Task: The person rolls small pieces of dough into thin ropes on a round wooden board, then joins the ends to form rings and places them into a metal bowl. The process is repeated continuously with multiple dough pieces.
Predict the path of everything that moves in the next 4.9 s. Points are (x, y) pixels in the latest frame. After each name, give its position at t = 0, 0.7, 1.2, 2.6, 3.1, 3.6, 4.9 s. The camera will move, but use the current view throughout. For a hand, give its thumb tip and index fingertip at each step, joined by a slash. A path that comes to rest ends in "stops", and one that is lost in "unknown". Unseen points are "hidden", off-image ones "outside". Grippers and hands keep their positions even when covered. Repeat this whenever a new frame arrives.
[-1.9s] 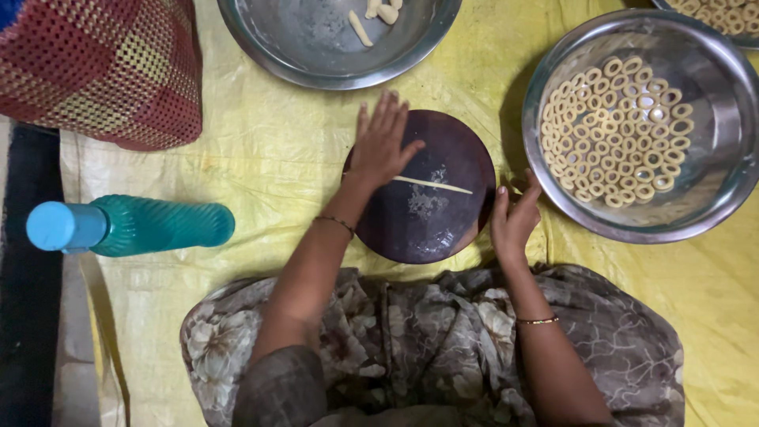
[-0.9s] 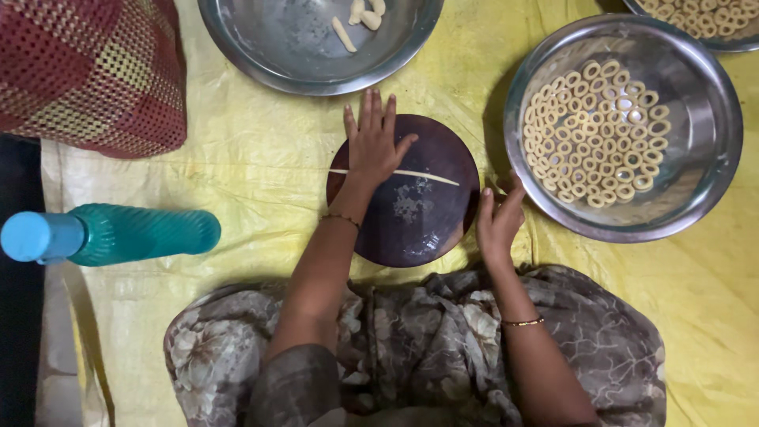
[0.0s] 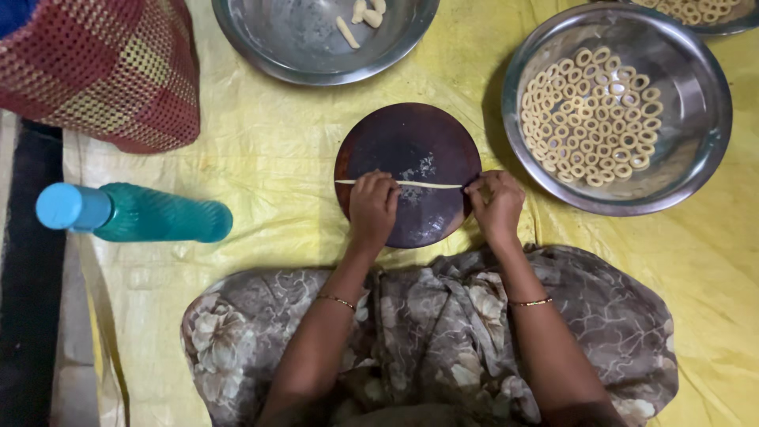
left hand: (399, 191)/(394, 182) (422, 192)/(419, 184) (426, 188)/(420, 183) (440, 189)/(441, 183) (434, 189)/(437, 187) (434, 193)/(440, 195) (436, 186)/(436, 178)
right hand: (471, 191)/(475, 186) (460, 196)/(463, 189) (463, 190)/(464, 185) (452, 191)/(463, 175) (451, 185)/(457, 175) (447, 191)/(442, 176) (452, 192)/(459, 166)

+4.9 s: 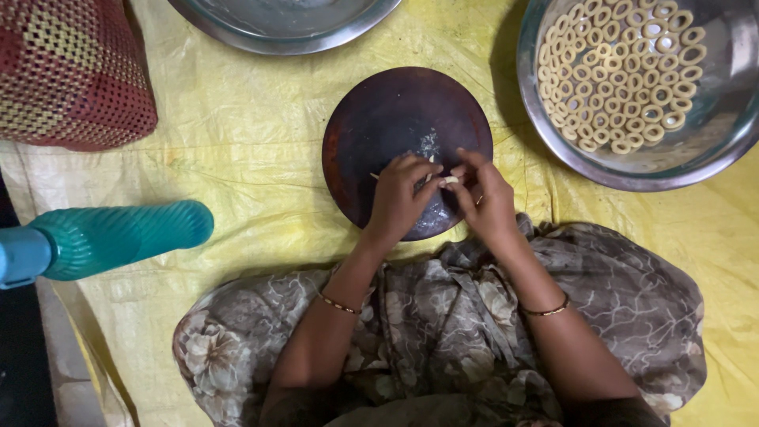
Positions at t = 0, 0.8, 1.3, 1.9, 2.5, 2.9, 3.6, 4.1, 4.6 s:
thin dough rope: (406, 183) (419, 194) (420, 196) (427, 192) (414, 221) (419, 242) (420, 219) (425, 214) (424, 213)
small dough ring: (448, 181) (422, 168) (419, 159) (419, 169) (433, 210) (467, 246) (619, 155) (666, 135) (620, 140)
left hand: (437, 179)/(437, 169) (420, 165)/(426, 170) (414, 163)/(423, 159) (403, 168)/(418, 170) (419, 220)/(433, 207) (456, 267)/(455, 256) (399, 223)/(399, 217) (390, 209)/(392, 200) (387, 208)/(392, 201)
right hand: (455, 182)/(463, 153) (452, 183)/(470, 146) (453, 182)/(464, 154) (450, 188)/(457, 166) (459, 230)/(466, 207) (476, 243)/(469, 231) (618, 153)/(620, 141) (658, 146)/(664, 132) (615, 155)/(621, 146)

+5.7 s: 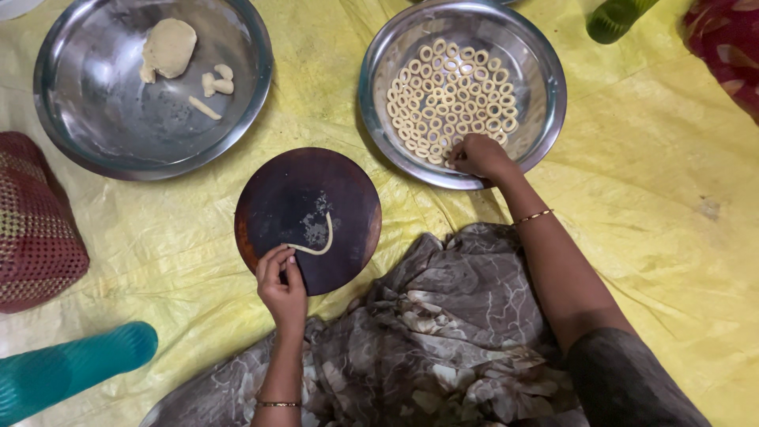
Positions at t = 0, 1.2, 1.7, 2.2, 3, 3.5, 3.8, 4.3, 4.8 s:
small dough ring: (453, 158) (479, 152) (464, 160) (481, 152) (483, 148) (488, 148) hidden hidden hidden
left hand: (289, 259)/(292, 253) (290, 257)/(292, 251) (290, 257)/(293, 251) (289, 258)/(292, 252) (289, 258)/(292, 253) (286, 258)/(288, 255) (272, 258)/(281, 262) (229, 276)/(179, 273) (305, 261)/(298, 245)
right hand: (458, 167)/(453, 163) (484, 157)/(475, 153) (470, 164)/(463, 161) (485, 161)/(480, 152) (488, 150)/(480, 147) (521, 128)/(515, 124) (482, 143)/(479, 133) (377, 220)/(367, 209) (346, 229)/(327, 222)

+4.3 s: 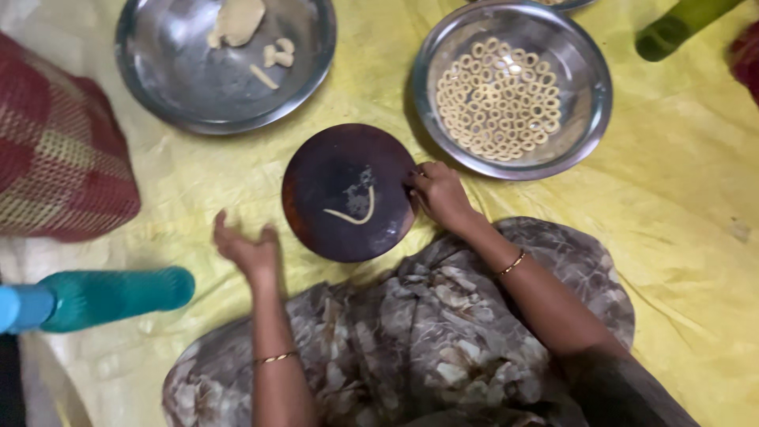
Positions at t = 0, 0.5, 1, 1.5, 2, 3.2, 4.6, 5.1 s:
thin dough rope: (359, 222) (360, 219) (360, 217) (356, 204) (346, 196) (351, 207) (350, 216) (333, 213)
small dough ring: hidden hidden hidden hidden hidden (360, 202) (362, 219) (369, 201)
left hand: (266, 226)/(223, 215) (339, 222)/(335, 206) (364, 227)/(352, 212) (356, 212)/(352, 208) (336, 203)/(346, 199) (348, 208)/(357, 207) (355, 214)/(357, 216) (337, 210)/(334, 205)
right hand: (413, 192)/(406, 180) (381, 198)/(364, 189) (380, 197)/(373, 191) (379, 186)/(371, 180) (379, 188)/(369, 182) (362, 206)/(376, 196) (363, 214)/(357, 209) (370, 196)/(365, 192)

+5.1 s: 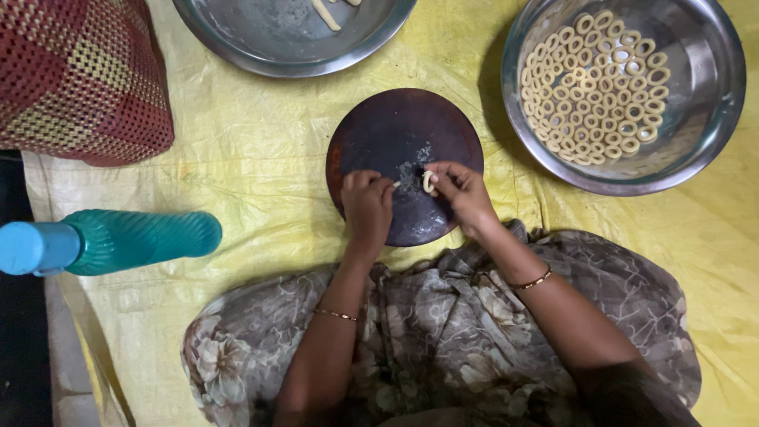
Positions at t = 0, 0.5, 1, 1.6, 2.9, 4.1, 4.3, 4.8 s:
thin dough rope: (387, 189) hidden hidden hidden (371, 191) stops
small dough ring: (429, 181) (416, 194) (412, 195) (401, 187) (413, 175) (429, 196) (435, 200) (599, 143)
left hand: (392, 186)/(390, 180) (410, 193)/(411, 181) (407, 191)/(402, 186) (402, 192)/(401, 188) (384, 173)/(409, 174) (423, 196)/(425, 193) (430, 200)/(430, 199) (412, 189)/(412, 180)
right hand: (432, 177)/(426, 170) (423, 193)/(418, 170) (431, 186)/(427, 167) (431, 183)/(425, 167) (422, 188)/(427, 169) (442, 197)/(439, 186) (445, 201)/(439, 193) (589, 146)/(594, 135)

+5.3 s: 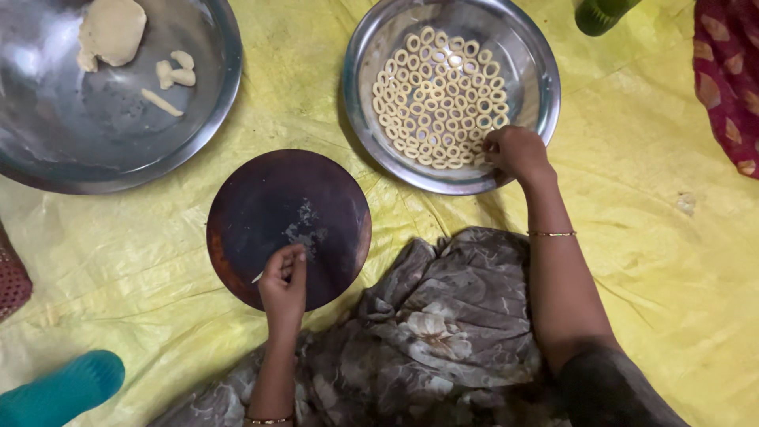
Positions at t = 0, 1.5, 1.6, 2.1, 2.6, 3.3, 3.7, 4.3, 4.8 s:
thin dough rope: (268, 270) (268, 270) (266, 263) (274, 257) (283, 252) (301, 250) (296, 255) (297, 262) (304, 269)
left hand: (301, 254)/(300, 247) (230, 267)/(205, 252) (257, 267)/(242, 254) (263, 257)/(258, 250) (270, 255)/(272, 243) (289, 253)/(291, 245) (285, 252)/(291, 244) (289, 254)/(296, 252) (300, 263)/(303, 263)
right hand: (490, 160)/(489, 150) (314, 258)/(301, 241) (301, 264)/(286, 248) (308, 259)/(299, 250) (301, 265)/(296, 258) (307, 244)/(305, 239) (303, 258)/(298, 252) (299, 263)/(295, 256) (298, 267)/(295, 263)

